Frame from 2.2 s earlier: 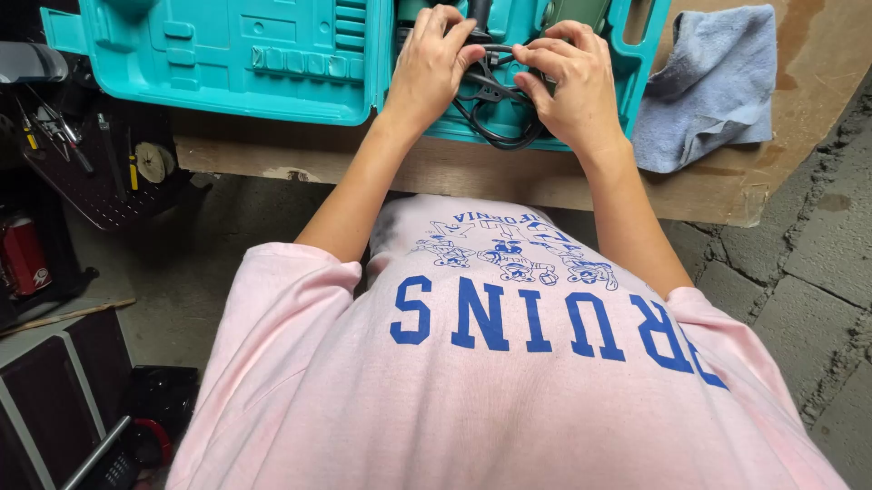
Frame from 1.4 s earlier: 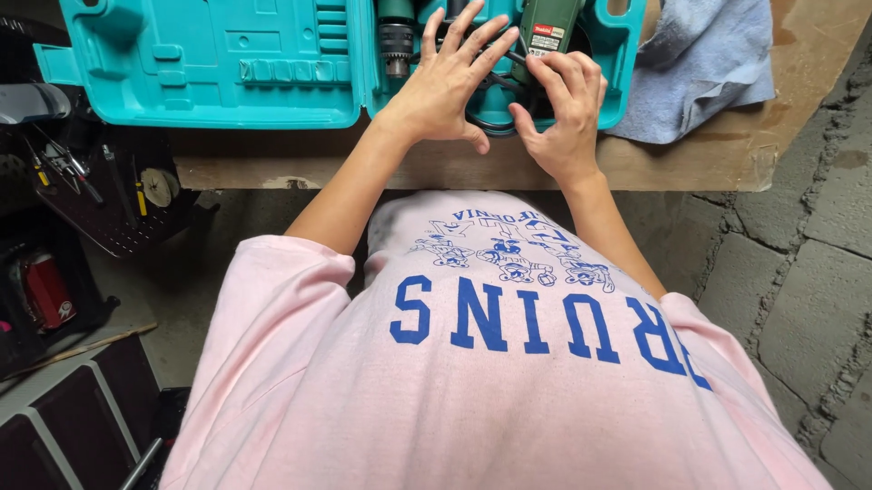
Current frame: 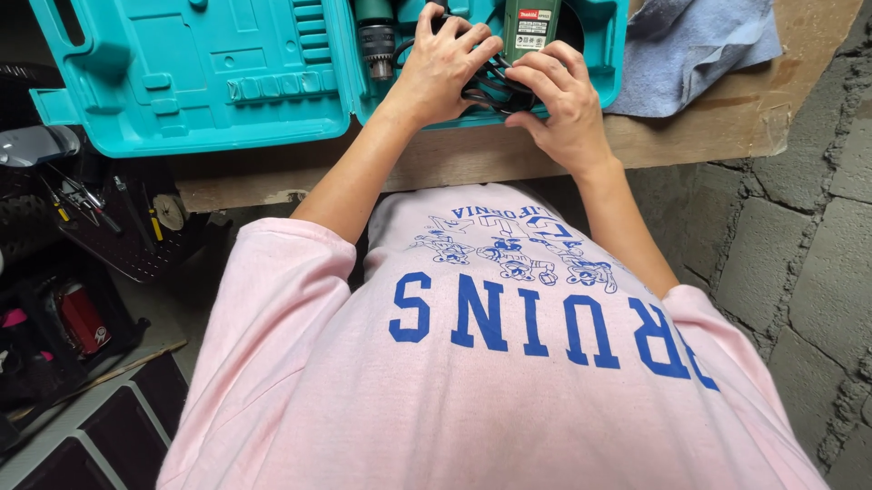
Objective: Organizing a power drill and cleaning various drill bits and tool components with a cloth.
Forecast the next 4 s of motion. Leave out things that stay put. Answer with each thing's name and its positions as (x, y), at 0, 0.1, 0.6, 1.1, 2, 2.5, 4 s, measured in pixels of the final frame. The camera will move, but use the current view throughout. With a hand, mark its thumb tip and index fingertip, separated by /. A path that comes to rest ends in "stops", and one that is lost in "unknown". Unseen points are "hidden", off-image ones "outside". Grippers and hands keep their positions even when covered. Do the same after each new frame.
black power cord: (496, 87) (496, 88) (493, 84) (497, 81) (502, 82) (507, 56) outside
left hand: (480, 102)/(499, 43) (473, 93)/(498, 42) (470, 102)/(505, 37) (496, 115)/(496, 39) (504, 67)/(510, 11) (473, 46)/(470, 6) (143, 291)/(157, 287)
right hand: (506, 125)/(510, 73) (519, 124)/(509, 71) (517, 101)/(510, 59) (518, 86)/(513, 68) (518, 79)/(550, 37) (568, 66)/(577, 61) (163, 220)/(168, 217)

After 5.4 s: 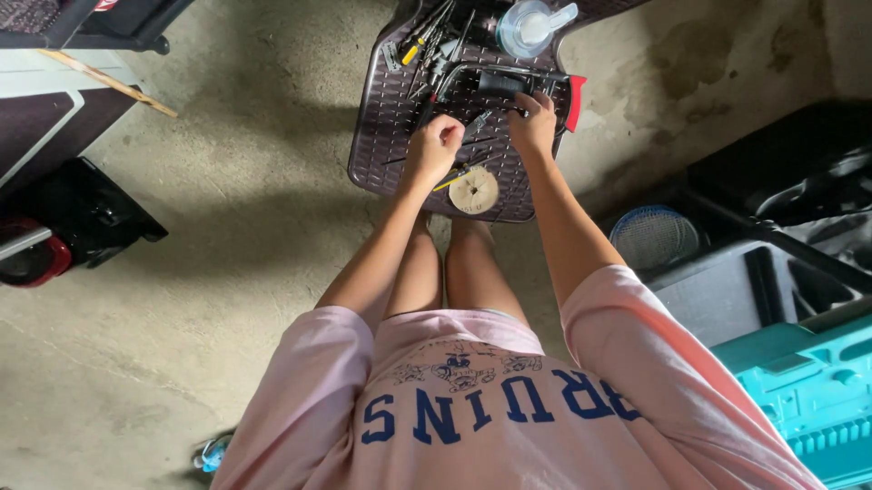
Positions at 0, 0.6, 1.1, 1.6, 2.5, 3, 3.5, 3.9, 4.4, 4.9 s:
black screw-in side handle: (499, 84) (478, 98) (546, 162) (734, 466) outside outside outside outside outside outside
left hand: (460, 127)/(460, 129) (472, 117)/(465, 101) (561, 189)/(556, 155) outside outside outside outside outside outside outside
right hand: (512, 113)/(519, 95) (509, 102)/(507, 93) (592, 210)/(603, 182) outside outside outside outside outside outside outside

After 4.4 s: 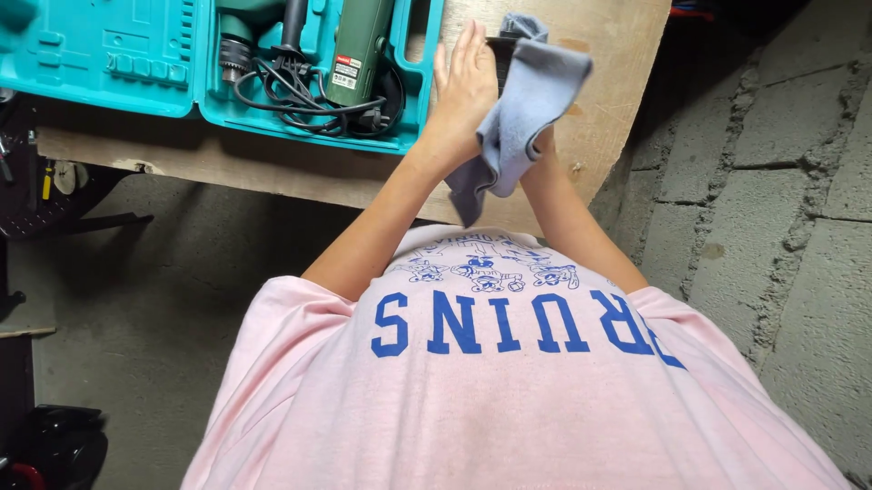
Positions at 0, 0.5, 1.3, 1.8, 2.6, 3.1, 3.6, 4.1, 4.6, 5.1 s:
light blue cloth: (525, 109) (569, 107) (576, 127) (560, 100) (523, 141) (520, 138) (557, 134) (555, 120) (509, 134) (534, 121)
black screw-in side handle: (500, 57) (513, 55) (530, 110) (513, 83) (513, 82) (503, 74) (516, 101) (508, 80) (491, 48) (482, 88)
left hand: (474, 119)/(484, 46) (527, 66)/(515, 27) (536, 101)/(537, 123) (531, 96)/(514, 79) (535, 106)/(512, 49) (512, 97)/(493, 34) (513, 124)/(503, 59) (530, 100)/(504, 63) (500, 62)/(484, 48) (473, 55)/(475, 44)
right hand: (521, 71)/(495, 46) (555, 74)/(518, 56) (544, 76)/(515, 52) (556, 63)/(536, 71) (549, 86)/(530, 80) (538, 79)/(526, 68) (525, 91)/(525, 86) (529, 55)/(515, 62) (510, 54)/(486, 51) (510, 62)/(495, 69)

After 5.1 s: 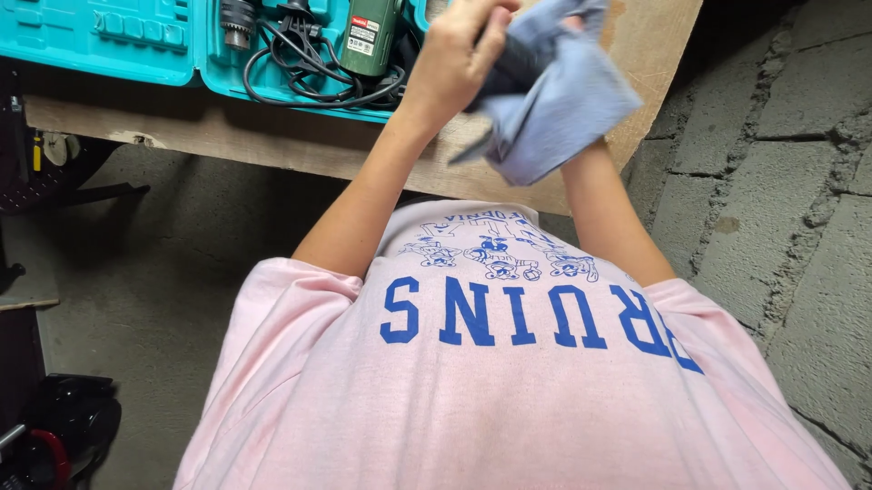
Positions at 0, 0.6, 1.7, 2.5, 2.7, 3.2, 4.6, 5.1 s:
light blue cloth: (559, 98) (545, 95) (531, 98) (541, 106) (558, 127) (518, 53) (546, 90) (508, 133)
black screw-in side handle: (510, 57) (490, 67) (461, 32) (486, 33) (484, 44) (472, 20) (436, 30) (470, 28)
left hand: (504, 18)/(506, 6) (473, 24)/(479, 56) outside/(442, 13) outside/(440, 30) outside/(448, 28) outside/(428, 12) outside/(435, 10) outside/(468, 15)
right hand: (542, 30)/(523, 37) (530, 66)/(523, 30) (519, 82)/(512, 30) (528, 52)/(545, 34) (533, 64)/(531, 53) (482, 85)/outside (530, 19)/(525, 17) (497, 63)/(503, 29)

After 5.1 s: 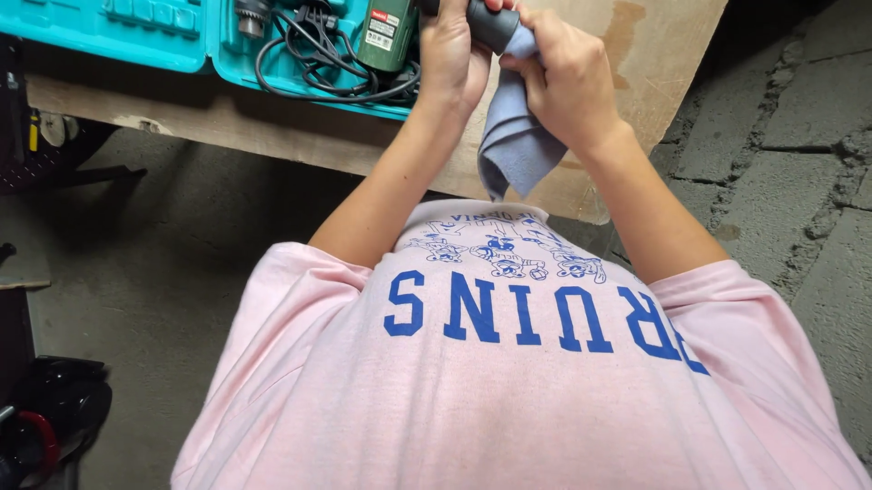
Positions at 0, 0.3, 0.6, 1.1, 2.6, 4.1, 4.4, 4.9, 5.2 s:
light blue cloth: (518, 129) (593, 107) (530, 106) (511, 99) (525, 132) (531, 122) (528, 97) (516, 99) (498, 106)
black screw-in side handle: (484, 20) (468, 28) (457, 33) (474, 37) (459, 22) (481, 26) (487, 24) (470, 24) (472, 36)
right hand: (511, 57)/(518, 23) (528, 42)/(511, 49) (525, 43)/outside (515, 32)/(513, 5) (506, 44)/(515, 24) (503, 35)/(511, 25) (543, 8)/outside (510, 48)/(518, 23) (508, 38)/(505, 13)

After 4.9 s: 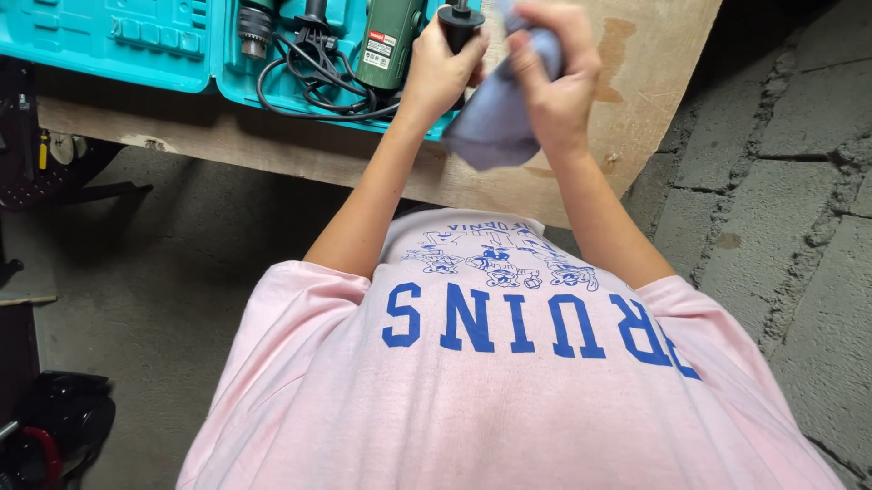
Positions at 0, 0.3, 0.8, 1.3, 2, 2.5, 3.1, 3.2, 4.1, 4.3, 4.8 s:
light blue cloth: (501, 106) (484, 113) (465, 132) (459, 63) (426, 60) (418, 88) stops
black screw-in side handle: (459, 34) (462, 45) (442, 21) (393, 70) (372, 75) (301, 40) (343, 39) (345, 39) (355, 24) stops
left hand: (487, 37)/(476, 30) outside/(480, 3) outside/(480, 4) (376, 23)/(393, 28) (348, 52)/(359, 47) (321, 40)/(298, 15) (365, 54)/(340, 27) (366, 52)/(341, 26) unknown
right hand: (496, 57)/(504, 32) (494, 47)/(491, 23) (470, 54)/(480, 22) (448, 59)/(467, 3) (399, 77)/(396, 55) (376, 33)/(373, 20) (361, 55)/(355, 47) (361, 56)/(354, 49) (351, 69)/(335, 36) (345, 66)/(334, 38) (329, 61)/(336, 34)

